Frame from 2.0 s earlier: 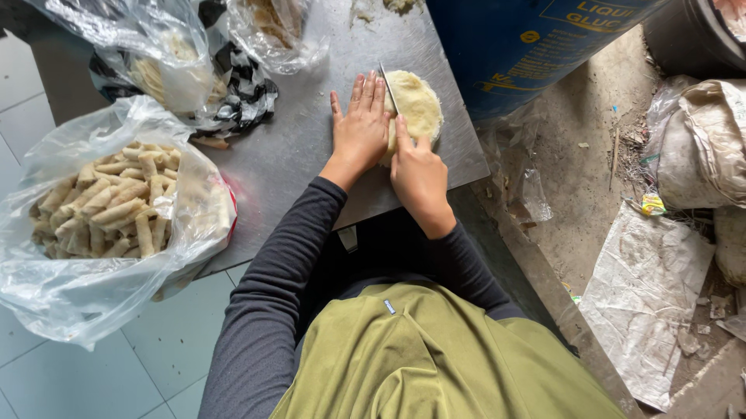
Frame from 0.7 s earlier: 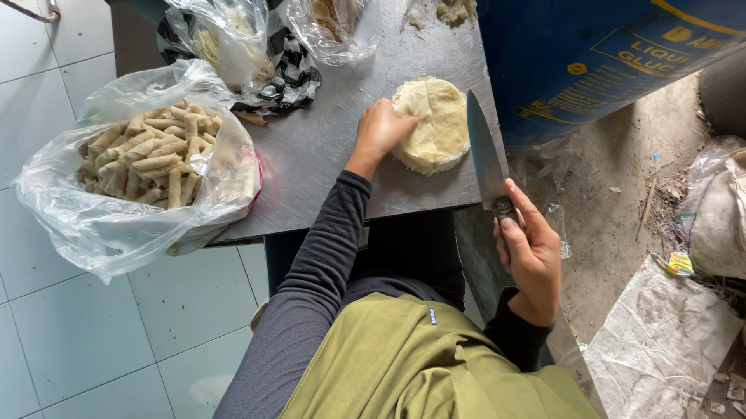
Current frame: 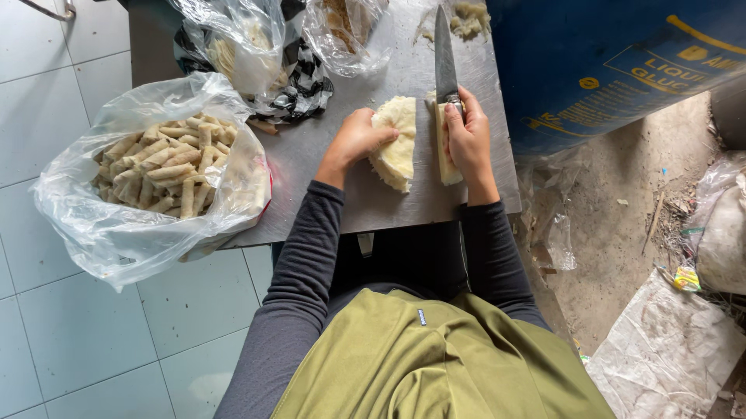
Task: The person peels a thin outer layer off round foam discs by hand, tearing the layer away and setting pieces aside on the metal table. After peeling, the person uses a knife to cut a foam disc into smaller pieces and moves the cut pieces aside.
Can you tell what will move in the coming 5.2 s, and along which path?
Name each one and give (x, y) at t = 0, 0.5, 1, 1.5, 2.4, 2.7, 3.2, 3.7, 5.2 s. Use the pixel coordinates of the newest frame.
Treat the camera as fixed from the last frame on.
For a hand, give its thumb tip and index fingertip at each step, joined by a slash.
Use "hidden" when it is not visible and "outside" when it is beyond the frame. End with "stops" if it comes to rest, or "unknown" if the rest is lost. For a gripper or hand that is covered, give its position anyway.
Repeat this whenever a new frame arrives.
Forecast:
kitchen knife: (446, 76) (413, 104) (389, 157) (374, 175) (372, 176) (362, 160) (366, 166) (371, 173) (517, 225)
pale yellow foam half-disc: (394, 142) (369, 170) stops
left hand: (399, 132)/(386, 123) (374, 162)/(377, 151) (359, 159)/(342, 142) (352, 160)/(379, 134) (349, 183)/(380, 151) (357, 181)/(383, 152) (354, 184)/(381, 151) (351, 187)/(380, 149) (440, 142)/(448, 117)
right hand: (447, 100)/(449, 78) (427, 149)/(425, 120) (412, 207)/(411, 171) (396, 217)/(387, 182) (397, 224)/(383, 191) (377, 193)/(363, 159) (379, 203)/(369, 169) (396, 219)/(384, 187) (537, 270)/(537, 237)

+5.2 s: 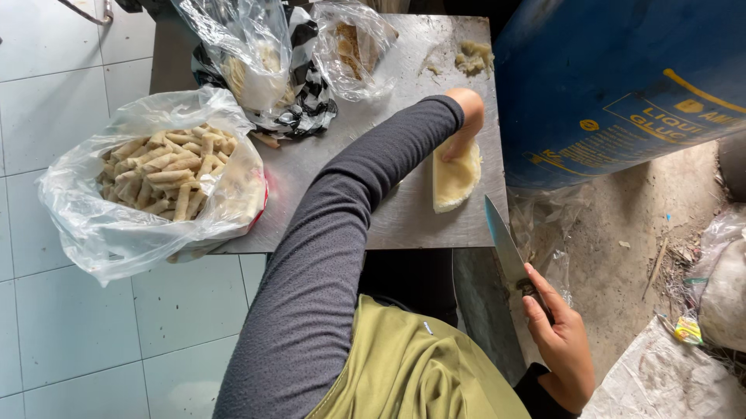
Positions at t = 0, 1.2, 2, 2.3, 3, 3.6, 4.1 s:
kitchen knife: (509, 256) (505, 258) (451, 143) (452, 144) (449, 145) (446, 142) (448, 134)
pale yellow foam half-disc: (456, 172) (510, 122) (441, 133) stops
left hand: (440, 168)/(451, 144) (501, 121)/(499, 115) (442, 128)/(467, 82) (426, 140)/(473, 132) (419, 147)/(469, 139) stops
right hand: (526, 303)/(529, 270) (522, 304)/(524, 271) (446, 187)/(459, 155) (445, 190)/(459, 157) (439, 192)/(454, 157) (433, 186)/(451, 150) (436, 173)/(453, 143)

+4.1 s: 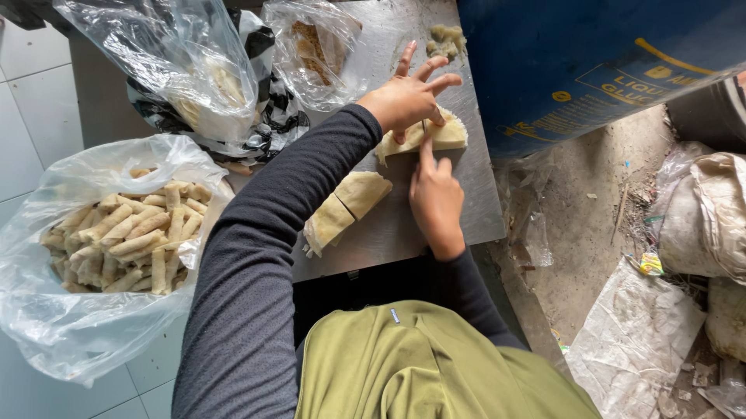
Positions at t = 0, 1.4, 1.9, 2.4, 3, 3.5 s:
kitchen knife: (424, 126) outside hidden hidden hidden hidden
pale yellow foam half-disc: (422, 135) (422, 135) (422, 135) (422, 135) (420, 129) (405, 128)
pale yellow foam quarter wedge: hidden hidden hidden hidden (442, 127) (469, 110)
left hand: (394, 142)/(447, 127) (392, 135)/(392, 95) (399, 149)/(400, 129) (397, 146)/(397, 125) (411, 141)/(384, 116) (411, 144)/(392, 105)
right hand: (417, 168)/(430, 134) (476, 81)/(465, 22) unknown

